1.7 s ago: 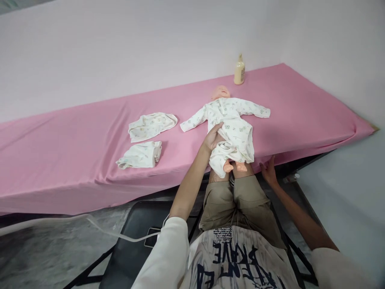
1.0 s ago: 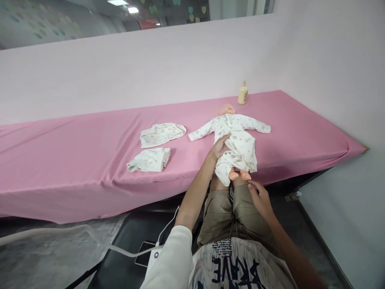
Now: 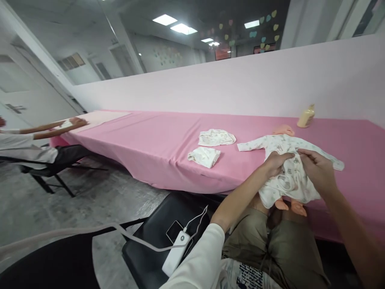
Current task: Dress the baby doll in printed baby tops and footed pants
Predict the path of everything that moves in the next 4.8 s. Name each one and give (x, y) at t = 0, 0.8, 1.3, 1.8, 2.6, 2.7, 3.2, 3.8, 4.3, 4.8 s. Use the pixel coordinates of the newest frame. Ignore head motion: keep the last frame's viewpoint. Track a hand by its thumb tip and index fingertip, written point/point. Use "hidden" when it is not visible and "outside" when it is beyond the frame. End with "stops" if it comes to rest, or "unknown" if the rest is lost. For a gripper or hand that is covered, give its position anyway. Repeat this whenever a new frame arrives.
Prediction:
printed white baby pants: (287, 178) (264, 172) (253, 177) (257, 181) (267, 211) (266, 211) (265, 212) (263, 211) (263, 210) (264, 202)
left hand: (297, 152)/(294, 152) (242, 151)/(244, 148) (240, 162)/(243, 159) (254, 172)/(257, 169) (267, 180)/(267, 179) (266, 179)/(267, 178) (267, 174)/(271, 175) (268, 176)/(269, 176) (271, 179)/(268, 184) (260, 178)/(257, 175)
right hand: (300, 155)/(296, 150) (286, 165)/(282, 162) (271, 180)/(276, 172) (272, 155)/(279, 158) (261, 175)/(272, 162) (263, 177)/(268, 168) (258, 190)/(254, 181) (259, 183)/(257, 178) (263, 180)/(261, 176) (267, 175)/(268, 172)

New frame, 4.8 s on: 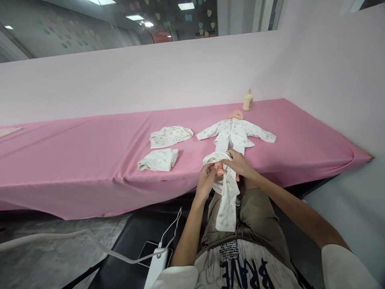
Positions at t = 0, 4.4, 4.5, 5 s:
printed white baby pants: (226, 186) (240, 182) (236, 184) (237, 176)
left hand: (218, 166)/(216, 164) (231, 168)/(231, 170) (225, 165)/(227, 171) (219, 180)/(221, 169)
right hand: (224, 161)/(225, 158) (240, 158)/(241, 158) (244, 154)/(245, 153) (243, 152)/(243, 150)

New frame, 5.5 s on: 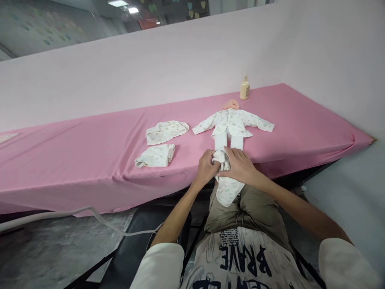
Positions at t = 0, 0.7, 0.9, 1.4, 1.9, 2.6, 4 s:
printed white baby pants: (226, 178) (230, 182) (230, 181) (230, 178) (228, 173) (231, 168) (230, 162)
left hand: (216, 161)/(217, 158) (225, 176)/(221, 158) (226, 174)/(219, 157) (225, 174)/(215, 151) (214, 156)/(215, 150) (217, 164)/(216, 149) (211, 142)/(214, 143)
right hand: (222, 171)/(223, 149) (228, 170)/(229, 163) (231, 170)/(226, 161) (232, 167)/(221, 156) (225, 158)/(224, 149) (228, 155)/(224, 144) (240, 155)/(241, 155)

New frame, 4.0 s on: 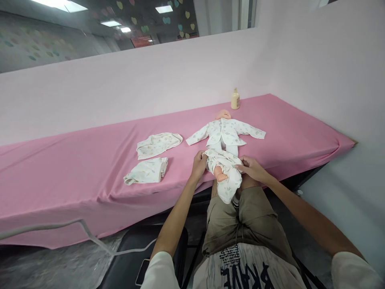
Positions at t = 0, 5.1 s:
printed white baby pants: (226, 173) (225, 158)
left hand: (206, 153)/(209, 154) (214, 140)/(215, 142)
right hand: (235, 165)/(236, 165) (246, 157)/(241, 153)

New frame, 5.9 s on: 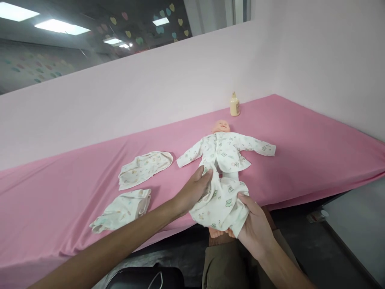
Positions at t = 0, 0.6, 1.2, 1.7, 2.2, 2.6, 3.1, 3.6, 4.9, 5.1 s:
printed white baby pants: (220, 204) (217, 203) (220, 211) (219, 214) (219, 220) (220, 230) (221, 236) (229, 224) (236, 219) (234, 216)
right hand: (235, 193)/(225, 185) (231, 191)/(222, 188) (234, 197)/(223, 191) (227, 206)/(227, 191) (223, 213)/(221, 198) (211, 234)/(219, 209) (211, 240)/(220, 219) (250, 213)/(242, 199) (241, 237)/(246, 213) (240, 215)/(243, 199)

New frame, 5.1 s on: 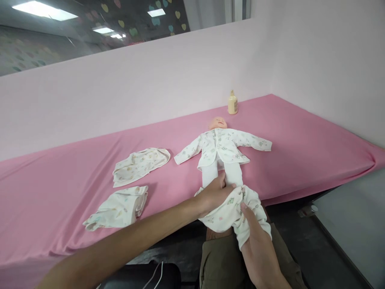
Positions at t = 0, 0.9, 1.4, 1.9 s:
left hand: (238, 185)/(237, 180) (246, 244)/(239, 195) (238, 226)/(242, 204) (226, 207)/(234, 196)
right hand: (239, 209)/(241, 194) (264, 202)/(239, 191) (242, 211)/(238, 197) (241, 246)/(236, 217)

